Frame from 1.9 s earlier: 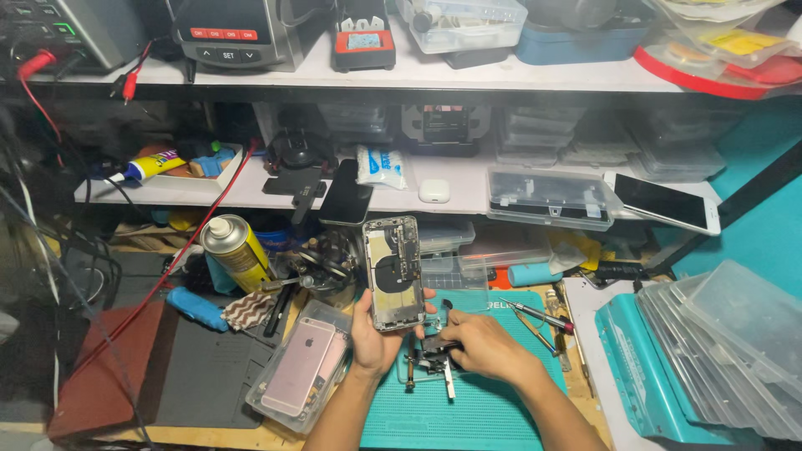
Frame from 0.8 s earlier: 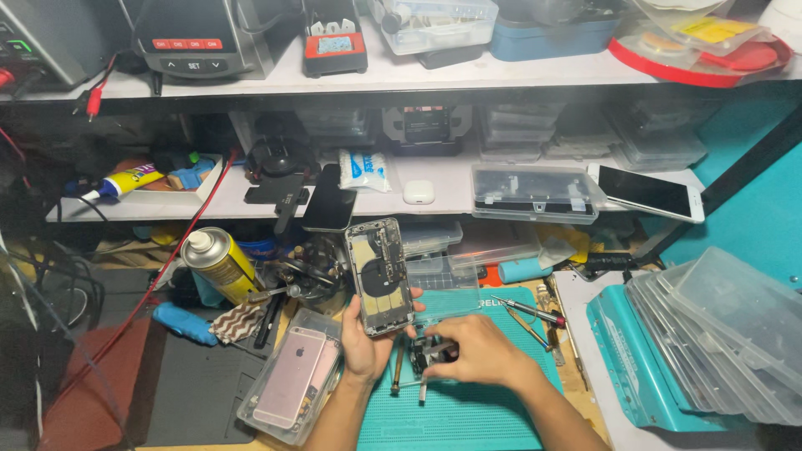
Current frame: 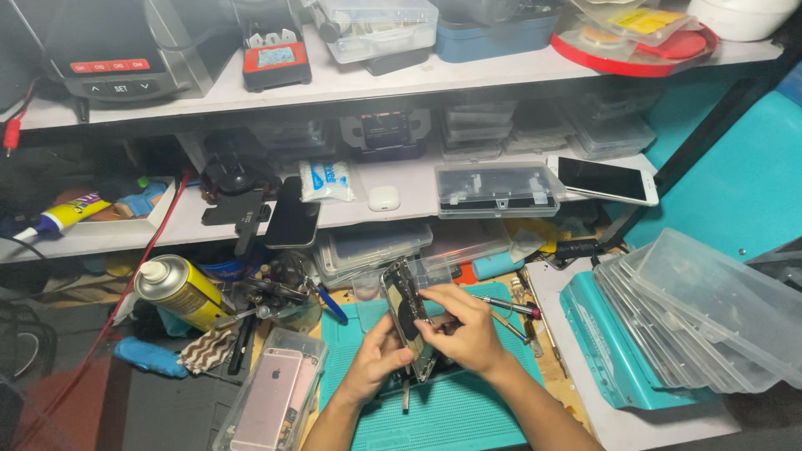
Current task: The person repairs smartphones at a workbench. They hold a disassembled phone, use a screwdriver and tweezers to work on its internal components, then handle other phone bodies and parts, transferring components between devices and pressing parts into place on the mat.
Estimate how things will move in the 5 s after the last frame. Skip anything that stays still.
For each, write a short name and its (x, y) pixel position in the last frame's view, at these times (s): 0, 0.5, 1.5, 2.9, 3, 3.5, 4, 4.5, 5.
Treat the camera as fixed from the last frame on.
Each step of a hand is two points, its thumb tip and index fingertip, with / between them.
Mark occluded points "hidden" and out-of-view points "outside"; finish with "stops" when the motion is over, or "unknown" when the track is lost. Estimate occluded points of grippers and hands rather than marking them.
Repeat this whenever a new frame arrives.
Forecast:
opened phone chassis: (409, 318) (443, 311) (369, 334) (370, 285) (370, 285) (371, 285) (378, 296) stops
metal tweezers: (441, 319) (464, 326) (466, 312) (404, 282) (404, 282) (408, 280) (411, 289) stops
left hand: (409, 354)/(417, 309) (447, 345)/(445, 300) (369, 325)/(372, 311) (368, 276)/(370, 268) (368, 275)/(369, 267) (368, 275)/(373, 270) (378, 287)/(379, 281) (374, 288)/(374, 281) (371, 289)/(373, 281)
right hand: (421, 325)/(421, 292) (454, 317)/(456, 293) (449, 301)/(442, 305) (399, 287)/(394, 269) (399, 286)/(394, 269) (398, 283)/(393, 268) (405, 291)/(402, 276) stops

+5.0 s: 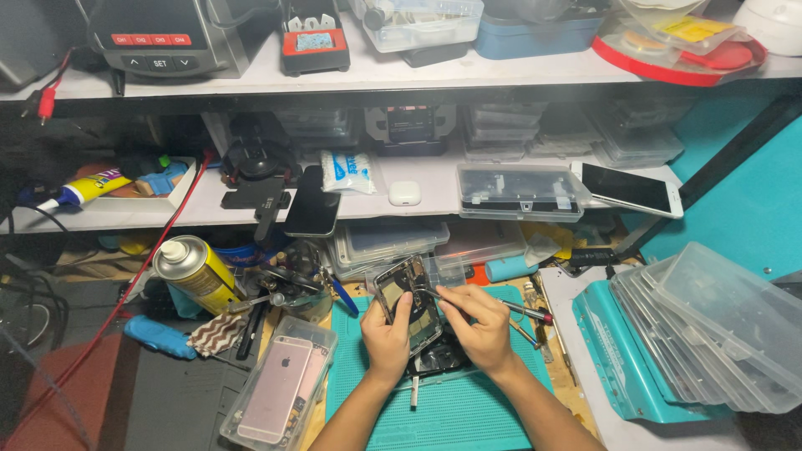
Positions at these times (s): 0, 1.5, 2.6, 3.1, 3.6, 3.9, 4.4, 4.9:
opened phone chassis: (407, 306) (431, 299) (434, 303) (439, 302) (445, 301) (441, 304) stops
metal tweezers: (450, 302) (474, 294) (481, 292) (481, 294) (488, 291) (486, 293) stops
left hand: (407, 297)/(409, 288) (432, 291)/(431, 283) (434, 292)/(436, 286) (442, 295)/(442, 284) (448, 292)/(449, 283) (443, 295)/(445, 285) stops
right hand: (443, 304)/(440, 286) (465, 292)/(464, 276) (470, 291)/(471, 274) stops

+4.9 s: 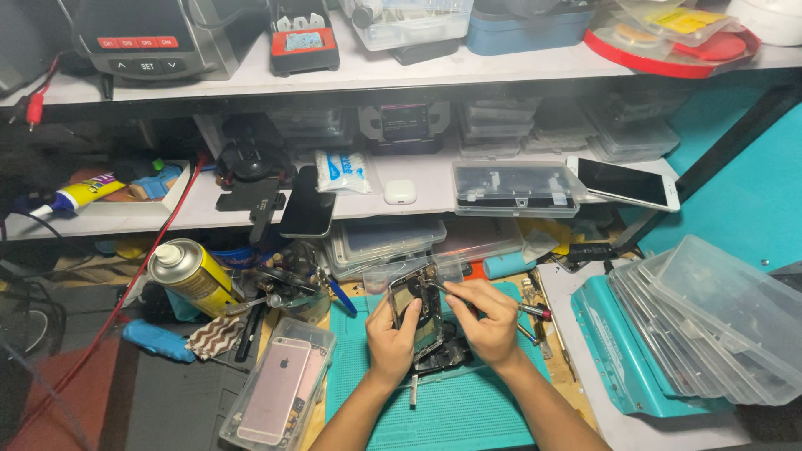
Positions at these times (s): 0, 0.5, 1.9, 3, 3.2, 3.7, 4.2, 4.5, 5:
opened phone chassis: (415, 311) (411, 316) (366, 292) (433, 276) (438, 285) (457, 305) stops
metal tweezers: (460, 299) (461, 298) (461, 306) (484, 273) (500, 264) stops
left hand: (418, 302)/(418, 290) (411, 305)/(413, 296) (355, 278)/(361, 272) (424, 266)/(433, 238) (424, 259)/(460, 251) (447, 284)/(472, 277) (451, 286)/(479, 281) (449, 285)/(478, 282) (445, 282)/(475, 281)
right hand: (450, 297)/(449, 283) (452, 301)/(448, 285) (449, 316)/(450, 312) (471, 276)/(468, 256) (485, 265)/(486, 252) stops

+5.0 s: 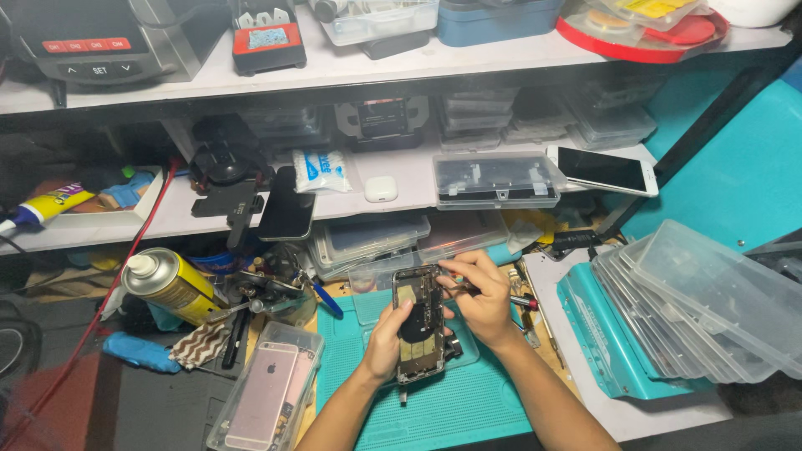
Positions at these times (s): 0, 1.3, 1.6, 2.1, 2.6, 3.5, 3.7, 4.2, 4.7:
opened phone chassis: (419, 323) (419, 324) (427, 322) (425, 322) (356, 290) (374, 298) (397, 310) (414, 318) (404, 308)
metal tweezers: (459, 283) (453, 286) (460, 281) (449, 289) (442, 297) (455, 280) (462, 281) (464, 284) (450, 289)
left hand: (406, 298)/(437, 294) (410, 303)/(434, 291) (419, 302)/(438, 290) (422, 306)/(437, 291) (342, 274)/(366, 253) (356, 275)/(394, 261) (380, 286)/(412, 272) (396, 293)/(436, 288) (367, 282)/(413, 269)
right hand: (446, 281)/(443, 265) (441, 284)/(436, 270) (441, 274)/(440, 266) (438, 269)/(442, 266) (446, 297)/(440, 291) (447, 286)/(442, 275) (450, 281)/(445, 263) (452, 284)/(447, 266) (442, 288)/(434, 267)

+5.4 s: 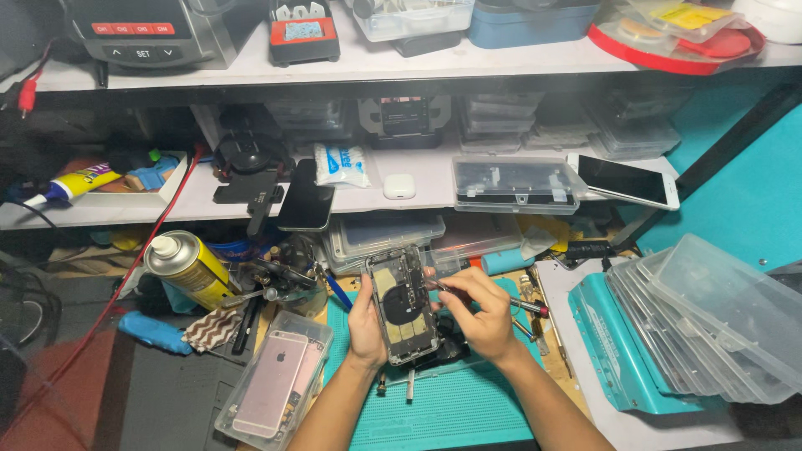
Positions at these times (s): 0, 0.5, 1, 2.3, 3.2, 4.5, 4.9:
opened phone chassis: (402, 304) (404, 304) (414, 313) (423, 315) (414, 310) stops
left hand: (363, 271)/(419, 265) (367, 273)/(419, 264) (386, 287)/(419, 281) (395, 286)/(428, 280) (380, 281)/(421, 271) (393, 288)/(421, 270) (393, 288)/(422, 272)

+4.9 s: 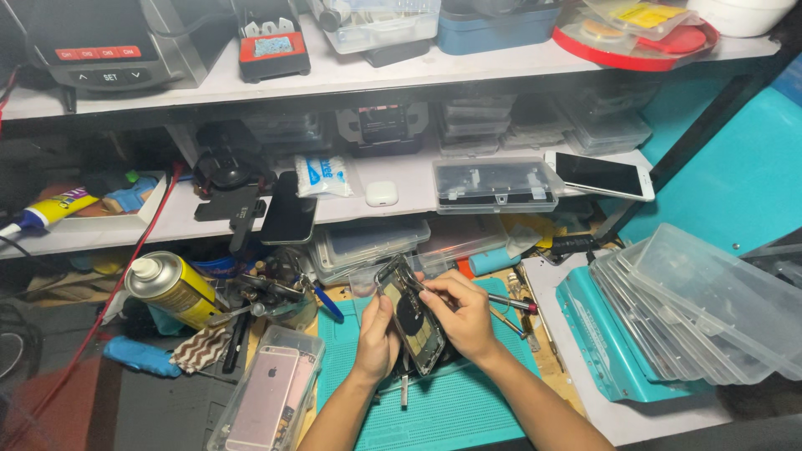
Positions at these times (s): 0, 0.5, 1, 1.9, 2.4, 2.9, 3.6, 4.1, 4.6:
opened phone chassis: (410, 314) (407, 315) (412, 298) stops
metal tweezers: (439, 293) (432, 296) (459, 290) (438, 299) stops
left hand: (384, 294)/(411, 277) (382, 294)/(410, 277) (407, 313)/(383, 256) (430, 324)/(398, 258) stops
right hand: (423, 295)/(424, 287) (420, 295)/(425, 288) (438, 290)/(439, 282) (426, 302)/(425, 291) stops

